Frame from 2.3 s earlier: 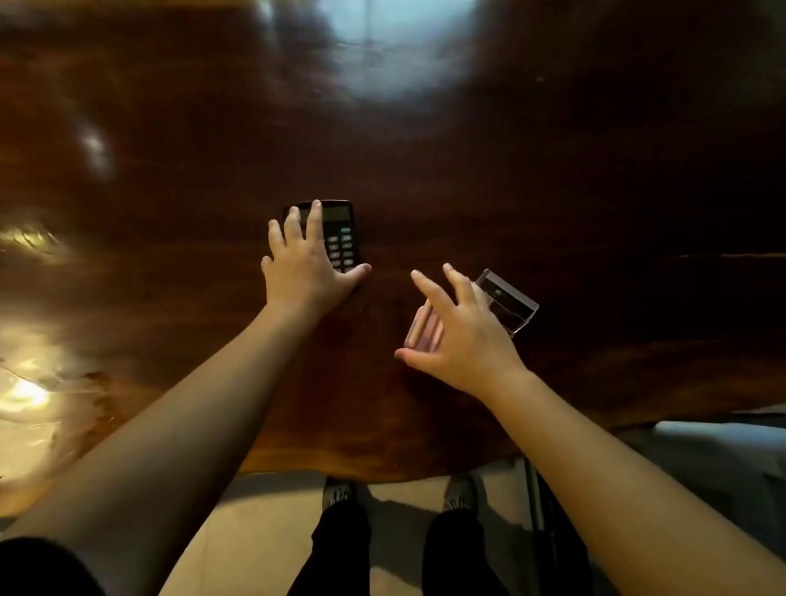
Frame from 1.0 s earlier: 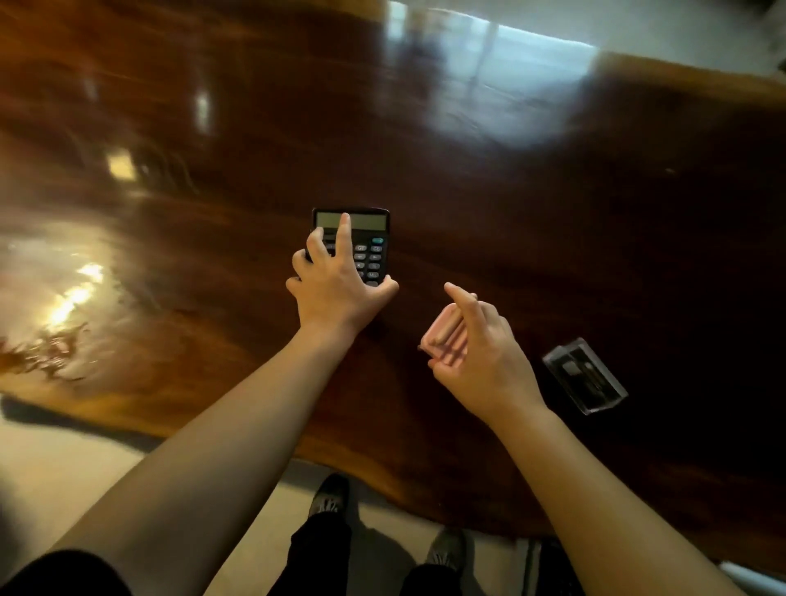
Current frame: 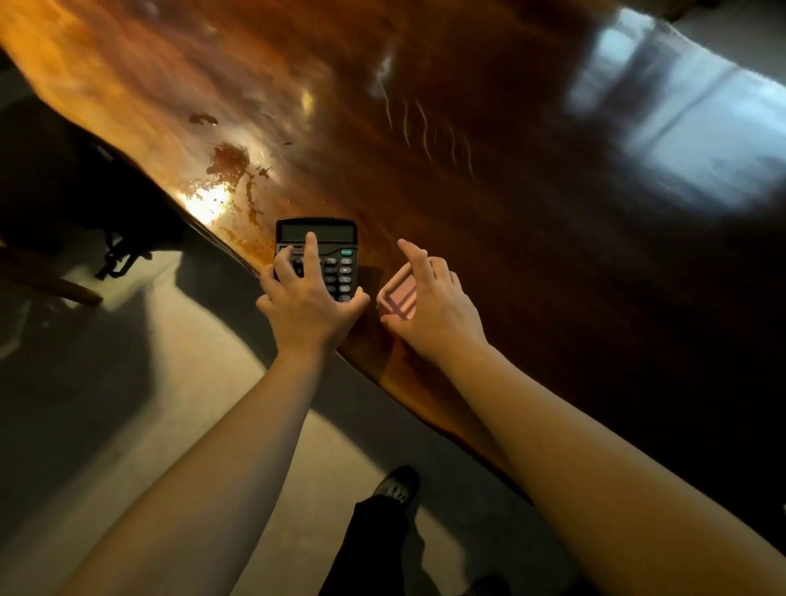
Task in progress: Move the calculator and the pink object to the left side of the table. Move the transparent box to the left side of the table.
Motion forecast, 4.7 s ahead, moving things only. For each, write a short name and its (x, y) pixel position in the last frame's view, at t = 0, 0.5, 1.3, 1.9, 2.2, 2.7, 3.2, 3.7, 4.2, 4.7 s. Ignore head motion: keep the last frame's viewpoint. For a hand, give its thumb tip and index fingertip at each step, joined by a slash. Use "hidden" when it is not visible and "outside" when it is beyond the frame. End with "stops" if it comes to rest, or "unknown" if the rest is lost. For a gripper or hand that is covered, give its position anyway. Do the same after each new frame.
pink miniature chair: (400, 292) (398, 288) (396, 310) stops
transparent plastic box: outside outside outside outside outside outside (695, 402) (537, 303) (473, 290) (474, 298)
left hand: (363, 288)/(306, 240) (366, 288)/(316, 251) (458, 304)/(442, 261) (715, 490)/(701, 420) (756, 529)/(747, 460) (700, 485)/(687, 424) (594, 409)/(568, 353) (492, 378)/(463, 350) (453, 346)/(432, 320) (453, 358)/(433, 330)
right hand: (384, 319)/(404, 240) (382, 318)/(420, 230) (644, 402)/(688, 356) outside outside outside (703, 422)/(721, 385) (542, 316)/(540, 278) (479, 300)/(466, 264) (477, 310)/(466, 261)

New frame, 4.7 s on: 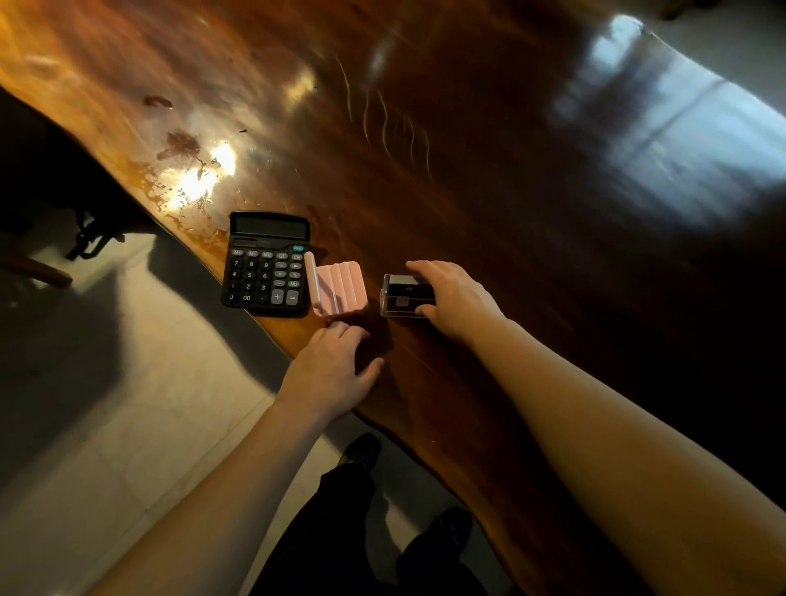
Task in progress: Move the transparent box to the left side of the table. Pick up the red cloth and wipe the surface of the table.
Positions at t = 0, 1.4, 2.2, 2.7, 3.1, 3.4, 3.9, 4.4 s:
transparent plastic box: (409, 296) (427, 305) stops
left hand: (384, 354)/(370, 326) outside outside outside outside outside outside outside
right hand: (418, 307)/(409, 258) outside outside outside outside outside unknown

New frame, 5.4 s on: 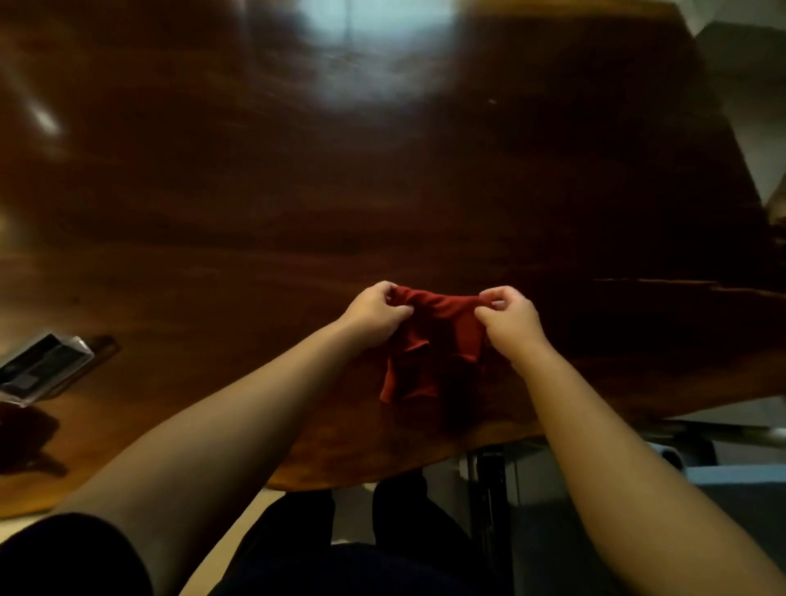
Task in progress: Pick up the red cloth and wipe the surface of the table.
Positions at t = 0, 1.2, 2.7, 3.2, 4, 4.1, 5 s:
red cloth: (435, 344) (414, 328) (380, 367) (468, 368) (350, 406) (332, 417) (423, 411)
left hand: (412, 309)/(408, 298) (290, 417)/(242, 336) (306, 434)/(257, 355) (316, 441)/(253, 367) (261, 438)/(226, 388) (261, 440)/(225, 390) (314, 413)/(286, 354)
right hand: (480, 310)/(479, 299) (388, 328)/(411, 291) (351, 379)/(364, 326) (433, 373)/(449, 324) (313, 411)/(341, 355) (294, 425)/(319, 366) (395, 436)/(402, 377)

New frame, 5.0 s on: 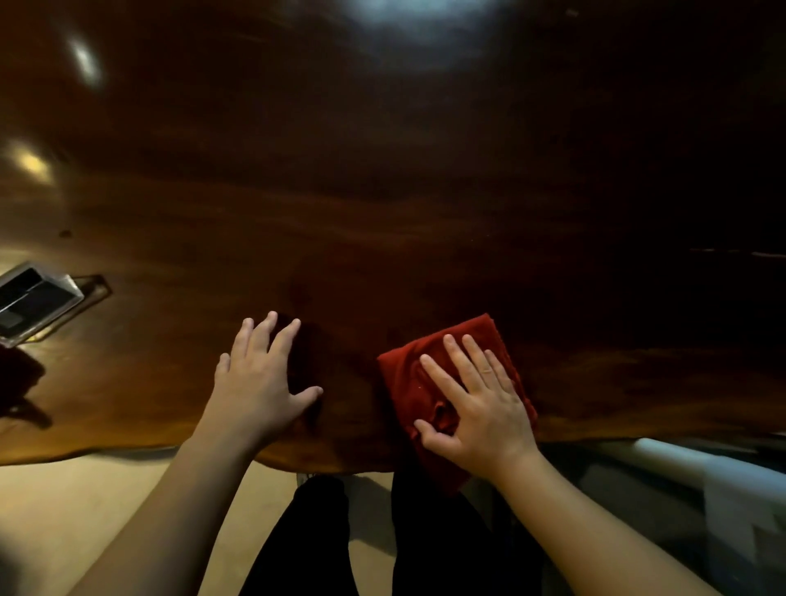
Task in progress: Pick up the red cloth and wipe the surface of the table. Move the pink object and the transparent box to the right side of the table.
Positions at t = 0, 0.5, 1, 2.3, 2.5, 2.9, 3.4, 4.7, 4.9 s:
transparent plastic box: (31, 304) (31, 304) (31, 304) (31, 304) (31, 304) (31, 304) (31, 304) (45, 289) (97, 267)
red cloth: (454, 396) (488, 339) (410, 299) (415, 388) stops
left hand: (322, 385)/(294, 313) (304, 389)/(271, 319) (294, 399)/(256, 330) (325, 392)/(281, 323) (322, 402)/(269, 338) (233, 399)/(174, 355) outside outside outside
right hand: (417, 421)/(430, 351) (439, 337)/(471, 282) (356, 300)/(393, 248) (375, 412)/(385, 346) (372, 414)/(383, 343) (355, 399)/(375, 344) (185, 361)/(205, 319) (46, 296)/(23, 260) (101, 274)/(82, 238)

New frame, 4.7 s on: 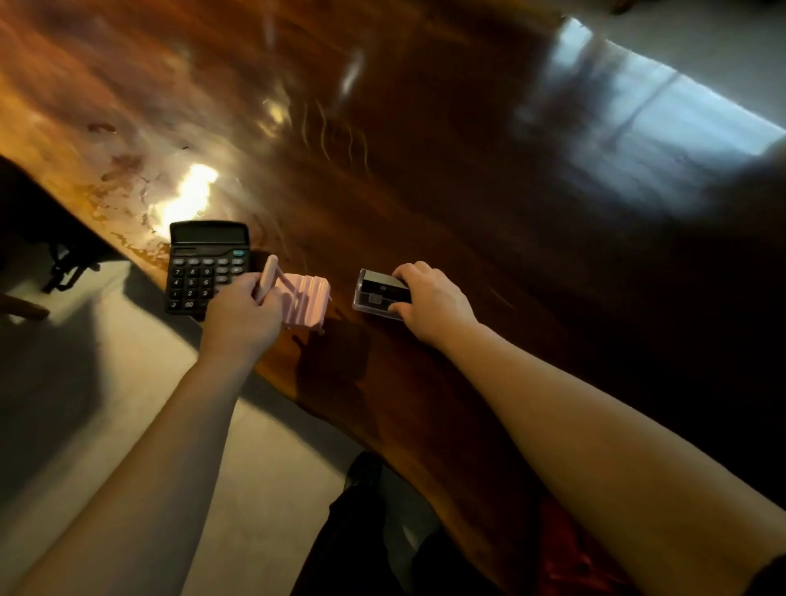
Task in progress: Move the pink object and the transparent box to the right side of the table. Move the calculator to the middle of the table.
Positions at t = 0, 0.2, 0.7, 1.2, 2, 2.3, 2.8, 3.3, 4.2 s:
pink miniature chair: (298, 300) (343, 303) (509, 332) (623, 379) (705, 424) stops
transparent plastic box: (384, 295) (433, 307) (603, 379) (725, 443) (760, 475) (753, 475) (761, 477) stops
left hand: (276, 286)/(282, 287) (323, 283)/(328, 282) (519, 308)/(530, 306) (667, 357)/(694, 368) (761, 407)/(777, 416) (745, 415)/(764, 395) (647, 378)/(635, 330) (419, 313)/(388, 271) (256, 283)/(172, 249)
right hand: (390, 305)/(390, 271) (439, 317)/(442, 286) (607, 394)/(619, 364) (725, 458)/(744, 432) (764, 492)/(776, 463) (758, 495)/(771, 451) (770, 445)/outside (500, 353)/(519, 301) (294, 330)/(304, 276)

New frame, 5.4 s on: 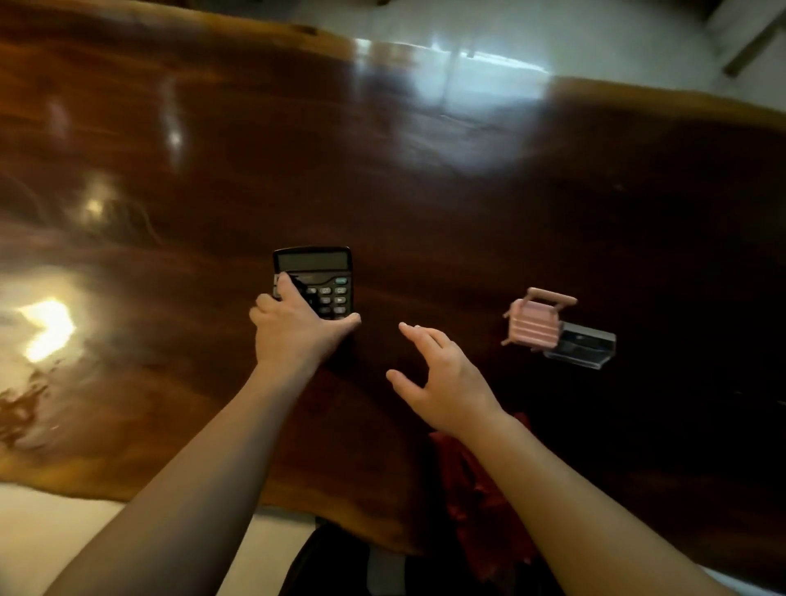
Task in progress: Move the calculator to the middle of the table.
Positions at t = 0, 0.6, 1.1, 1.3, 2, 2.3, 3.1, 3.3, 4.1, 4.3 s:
black calculator: (313, 288) (471, 292) (469, 304) (467, 303) (462, 313) stops
red cloth: (489, 504) (489, 504) (489, 504) (489, 504) (489, 504) (489, 504) (496, 498) (496, 503) (561, 499) (632, 563)
left hand: (357, 314)/(275, 277) (497, 330)/(437, 276) (498, 341)/(443, 286) (500, 340)/(440, 286) (471, 384)/(446, 342) (472, 435)/(453, 395) (458, 464)/(454, 445) (465, 466)/(458, 465) (517, 467)/(527, 447) (583, 493)/(605, 484)
right hand: (389, 371)/(405, 317) (525, 391)/(545, 346) (544, 404)/(561, 362) (539, 403)/(555, 360) (528, 422)/(536, 376) (527, 441)/(529, 395) (522, 451)/(517, 437) (533, 467)/(535, 456) (667, 532)/(659, 519) outside

